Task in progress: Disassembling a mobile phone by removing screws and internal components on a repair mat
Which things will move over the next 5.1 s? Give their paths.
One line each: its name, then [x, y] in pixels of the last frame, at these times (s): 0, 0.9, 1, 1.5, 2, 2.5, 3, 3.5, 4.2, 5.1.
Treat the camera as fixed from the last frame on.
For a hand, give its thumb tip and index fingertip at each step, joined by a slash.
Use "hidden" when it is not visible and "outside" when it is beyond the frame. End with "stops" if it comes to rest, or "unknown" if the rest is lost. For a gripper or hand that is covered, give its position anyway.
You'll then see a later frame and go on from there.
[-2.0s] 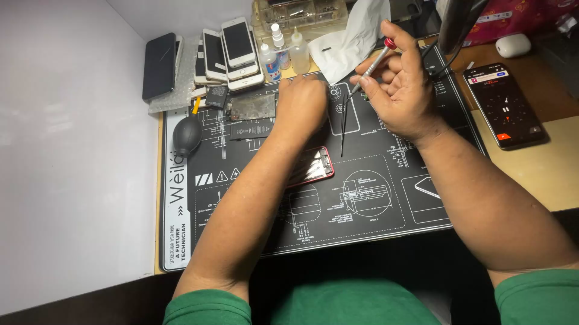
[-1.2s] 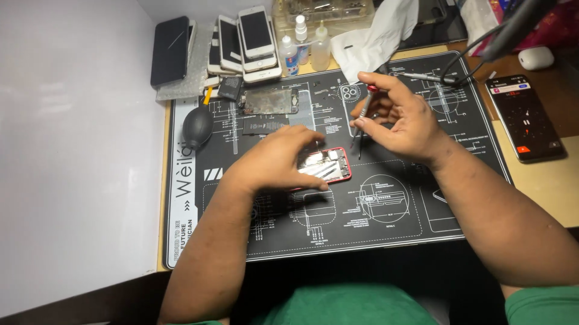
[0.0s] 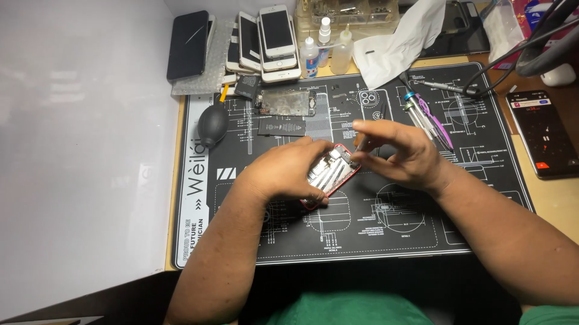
silver screwdriver with red cap: [360, 144] [359, 144] [359, 144] [358, 144] [367, 134] [379, 119] [382, 116] [385, 112] [424, 84] [423, 82]
left hand: [329, 207]/[330, 144] [322, 174]/[328, 141] [317, 172]/[325, 142] [311, 146]/[331, 136] [320, 147]/[333, 135] [342, 158]/[344, 146] [348, 152]/[345, 149] [355, 155]/[350, 143] [330, 128]/[328, 129] [351, 113]/[348, 110]
right hand: [357, 156]/[354, 123] [359, 156]/[349, 124] [359, 151]/[350, 125] [358, 156]/[349, 125] [365, 148]/[367, 101] [375, 133]/[396, 79] [377, 129]/[403, 74] [379, 126]/[405, 74] [413, 94]/[457, 42] [410, 95]/[446, 42]

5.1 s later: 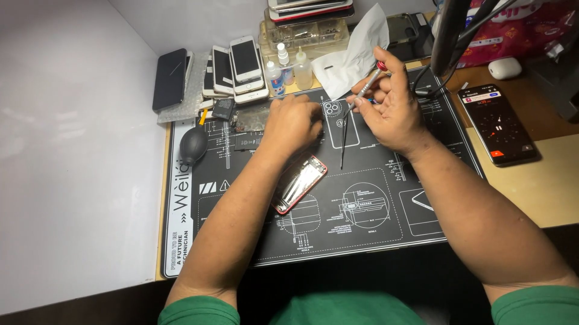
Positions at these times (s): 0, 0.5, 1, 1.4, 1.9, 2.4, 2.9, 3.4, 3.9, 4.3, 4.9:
silver screwdriver with red cap: [365, 88] [366, 88] [365, 90] [340, 120] [328, 137] [318, 154] [320, 149] [320, 150] [321, 149] [323, 147] [329, 137]
left hand: [317, 123]/[316, 120] [317, 122]/[312, 124] [315, 114]/[316, 111] [298, 160]/[302, 147] [299, 190]/[301, 154] stops
right hand: [358, 101]/[376, 52] [357, 101]/[376, 52] [356, 103]/[376, 54] [338, 135]/[338, 84] [330, 150]/[321, 107] [315, 157]/[304, 145] [320, 156]/[309, 132] [323, 160]/[308, 133] [325, 162]/[309, 129] [326, 158]/[309, 126] [332, 151]/[323, 105]

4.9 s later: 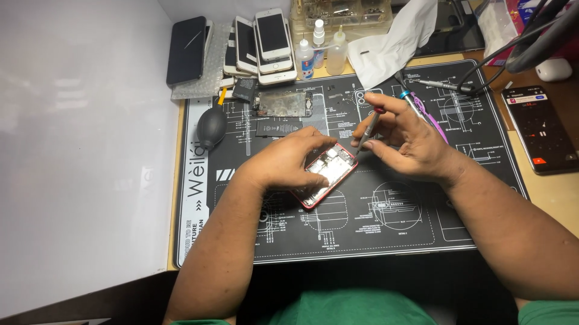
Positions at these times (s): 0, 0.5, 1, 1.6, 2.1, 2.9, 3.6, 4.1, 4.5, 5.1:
silver screwdriver with red cap: [368, 131] [389, 101] [380, 87] [378, 91] [379, 91] [382, 92] [404, 80] [401, 81] stops
left hand: [328, 188]/[333, 142] [331, 184]/[331, 141] [337, 123]/[334, 117] [345, 124]/[346, 122] [352, 139]/[349, 122] [345, 125]/[344, 122] [347, 107]/[342, 104] [353, 117]/[351, 116] [354, 116]/[352, 114] [349, 113]/[347, 110]
right hand: [369, 146]/[367, 95] [383, 114]/[413, 59] [371, 99]/[399, 49] [370, 100]/[393, 58] [372, 100]/[394, 58] [374, 101]/[402, 56] [390, 91]/[426, 47] [388, 92]/[423, 47] [387, 94]/[419, 48] [385, 95]/[418, 49]

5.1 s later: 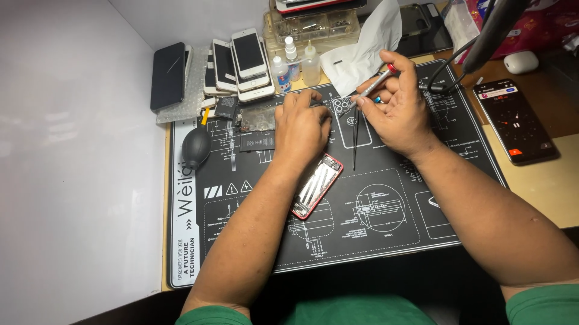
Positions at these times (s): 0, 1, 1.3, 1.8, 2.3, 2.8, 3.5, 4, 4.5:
silver screwdriver with red cap: [369, 90] [372, 89] [372, 89] [374, 88] [373, 89] [377, 88] [377, 88] [372, 97] [360, 116]
left hand: [328, 121]/[327, 118] [335, 119]/[330, 119] [332, 120]/[331, 119] [319, 123]/[324, 120] [328, 122]/[332, 122] [328, 131]/[335, 127] [311, 117]/[315, 113] [325, 205]/[301, 165] [312, 201]/[325, 156]
right hand: [358, 102]/[382, 56] [358, 101]/[384, 56] [359, 101]/[383, 55] [367, 99]/[389, 54] [367, 98]/[390, 52] [368, 98]/[393, 52] [369, 98]/[394, 52] [367, 108]/[381, 61] [362, 115]/[353, 97]

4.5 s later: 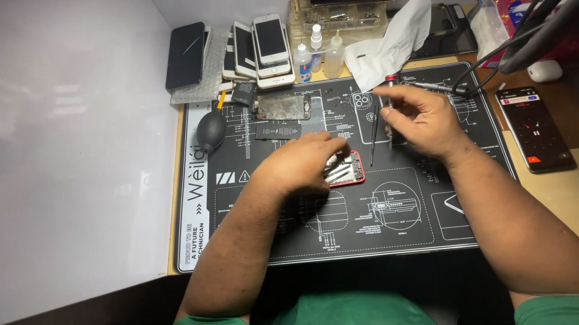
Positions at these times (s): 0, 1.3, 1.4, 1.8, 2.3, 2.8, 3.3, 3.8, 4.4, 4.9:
silver screwdriver with red cap: [390, 110] [398, 137] stops
left hand: [327, 194]/[342, 150] [300, 199]/[304, 147] [302, 199]/[302, 152] [304, 196]/[306, 155] [303, 187]/[312, 126] [303, 185]/[312, 135] [303, 187]/[312, 148] stops
right hand: [385, 112]/[377, 92] [357, 152]/[353, 149] [357, 152]/[353, 150] [348, 173]/[342, 162] [348, 172]/[341, 159] [340, 174]/[345, 162] [344, 174]/[351, 174] [343, 173]/[351, 174] [346, 173]/[350, 173] [341, 173]/[343, 171]

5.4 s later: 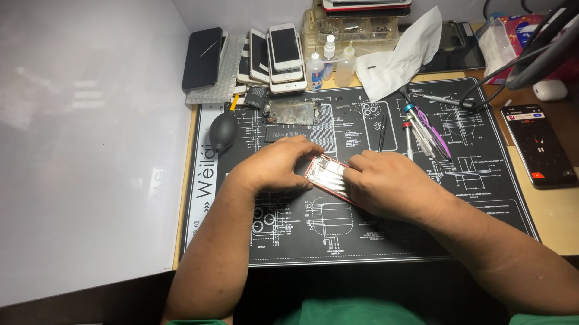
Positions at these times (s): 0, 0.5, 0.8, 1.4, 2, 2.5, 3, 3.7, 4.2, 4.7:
opened red phone chassis: [338, 181] [339, 181] [338, 181] [340, 181] [340, 181] [339, 181] [338, 179] [343, 164] stops
left hand: [311, 189]/[320, 150] [311, 187]/[320, 150] [312, 187]/[321, 150] [314, 188]/[321, 152] [313, 190]/[320, 154] [313, 190]/[319, 153] [312, 191]/[319, 155] [333, 186]/[336, 143] [341, 186]/[344, 145] [342, 186]/[345, 144]
right hand: [353, 183]/[358, 179] [357, 180]/[366, 175] [356, 180]/[363, 174] [354, 181]/[359, 179] [354, 180]/[359, 178] [356, 181]/[352, 171] [342, 192]/[349, 197] [345, 172]/[346, 175] stops

